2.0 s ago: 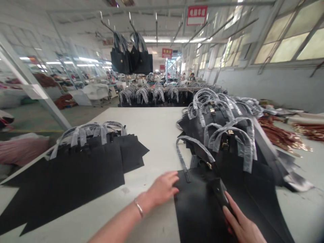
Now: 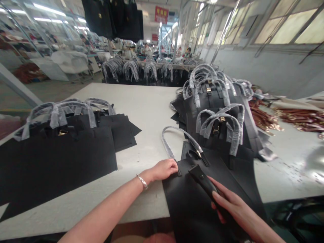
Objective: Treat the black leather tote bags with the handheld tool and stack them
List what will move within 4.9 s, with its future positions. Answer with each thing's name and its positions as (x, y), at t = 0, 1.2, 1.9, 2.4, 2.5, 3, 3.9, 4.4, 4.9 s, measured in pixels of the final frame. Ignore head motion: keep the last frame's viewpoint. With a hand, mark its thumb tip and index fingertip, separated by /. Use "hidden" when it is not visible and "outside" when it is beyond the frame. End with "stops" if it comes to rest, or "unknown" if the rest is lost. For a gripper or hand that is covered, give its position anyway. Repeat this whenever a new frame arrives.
black handheld tool with hose: (210, 190) (205, 189) (184, 184) (177, 184) (169, 176) (169, 178) (196, 182) (215, 185) (219, 183)
black leather tote bag: (202, 202) (204, 202) (200, 198) (198, 196) (198, 198) (199, 197) (162, 203) (161, 202) (160, 200)
left hand: (177, 169)/(177, 173) (180, 200)/(181, 198) (179, 207)/(182, 207) (187, 229)/(185, 200) (182, 219)/(186, 201) (180, 219)/(186, 202) (165, 173)/(163, 163) (169, 171)/(166, 157) (165, 163)/(160, 154)
right hand: (212, 190)/(209, 177) (192, 180)/(190, 175) (169, 177)/(168, 172) (162, 177)/(162, 176) (161, 167)/(162, 162) (162, 170)/(162, 163) (186, 171)/(184, 167) (205, 170)/(204, 167) (208, 168)/(205, 164)

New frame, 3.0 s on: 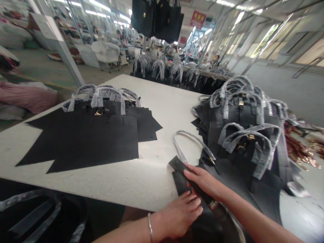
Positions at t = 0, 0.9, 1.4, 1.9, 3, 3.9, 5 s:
black handheld tool with hose: (191, 181) (219, 194) (239, 203) (244, 202) (216, 197) (198, 183) (199, 184)
black leather tote bag: (213, 209) (175, 202) (174, 200) (173, 198) (170, 199) (170, 202) (173, 202)
left hand: (196, 224)/(204, 209) (182, 174)/(182, 164) (186, 173)/(186, 159) (183, 165)/(180, 155) (175, 156)/(182, 157) (178, 161)/(183, 154) (177, 185)/(172, 184)
right hand: (187, 170)/(184, 164) (210, 179)/(204, 174) (231, 184)/(226, 181) (234, 183)/(227, 179) (214, 193)/(207, 180) (194, 175)/(191, 167) (199, 192)/(199, 177)

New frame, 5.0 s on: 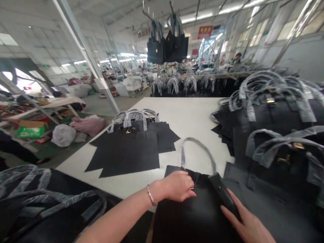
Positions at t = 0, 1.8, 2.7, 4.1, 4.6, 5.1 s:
black handheld tool with hose: (225, 199) (226, 201) (234, 211) hidden hidden (269, 218)
black leather tote bag: (192, 213) (191, 218) (193, 220) (168, 184) (179, 203) (187, 217)
left hand: (195, 195)/(190, 193) (205, 198)/(201, 192) (202, 198)/(201, 191) (167, 164)/(167, 164) unknown
right hand: (225, 207)/(224, 190) (230, 212)/(224, 195) (231, 213)/(224, 196) unknown

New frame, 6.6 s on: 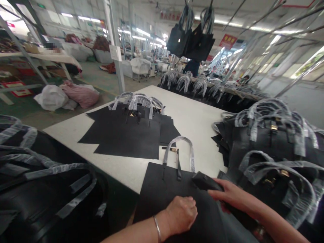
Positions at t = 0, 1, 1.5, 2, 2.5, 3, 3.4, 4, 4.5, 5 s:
black handheld tool with hose: (220, 196) (182, 188) (181, 179) (237, 216) outside outside outside outside outside (255, 226)
black leather tote bag: (172, 202) (172, 202) (170, 202) (176, 212) (174, 195) (145, 140) (149, 153) stops
small stack of black tote bags: (271, 213) (271, 213) (271, 213) (271, 213) (271, 213) (271, 213) outside (265, 218) (242, 212) (215, 209)
left hand: (195, 215)/(193, 215) (194, 218)/(193, 218) (198, 217)/(194, 214) (168, 173)/(162, 163) (170, 157)/(165, 155) (162, 114)/(158, 106) (219, 190)/(221, 180) (243, 182)/(237, 175) (226, 174)/(220, 170) (197, 168)/(196, 158)
right hand: (207, 190)/(206, 188) (176, 192)/(172, 189) (172, 179)/(171, 166) (229, 216)/(230, 201) outside/(261, 235) outside outside unknown

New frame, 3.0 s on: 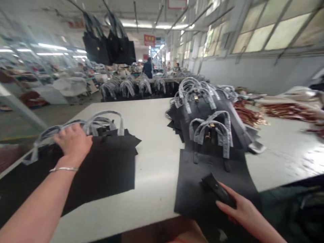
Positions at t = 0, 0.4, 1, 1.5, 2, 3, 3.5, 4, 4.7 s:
black handheld tool with hose: (220, 192) (233, 189) (227, 183) (223, 179) (208, 177) (221, 167) (220, 163) (217, 159) (213, 164)
black leather tote bag: (94, 172) (103, 184) stops
small stack of black tote bags: (213, 186) (215, 186) (216, 163) (203, 171) (184, 186) (180, 189) stops
left hand: (98, 135)/(88, 130) (184, 167)/(183, 157) (197, 148)/(193, 145) (184, 151)/(180, 150) (160, 162)/(157, 154) (202, 189)/(200, 176) (202, 190)/(200, 176) unknown
right hand: (219, 201)/(219, 184) (228, 192)/(230, 180) unknown

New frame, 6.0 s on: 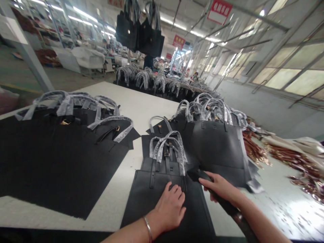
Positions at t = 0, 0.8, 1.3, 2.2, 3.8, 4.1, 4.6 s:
black handheld tool with hose: (213, 189) (191, 185) (184, 194) (182, 176) (166, 187) (158, 182) (157, 185)
left hand: (189, 210)/(187, 196) (183, 211)/(182, 204) (181, 224)/(181, 216) (180, 219)/(182, 215) (146, 211)/(148, 212) (135, 181)/(135, 181) (138, 174)/(140, 174)
right hand: (199, 179)/(199, 180) (184, 182)/(183, 178) (171, 193)/(170, 192) (171, 171)/(172, 165) (154, 186)/(155, 175) (145, 179)/(147, 171) (146, 184)/(150, 172)

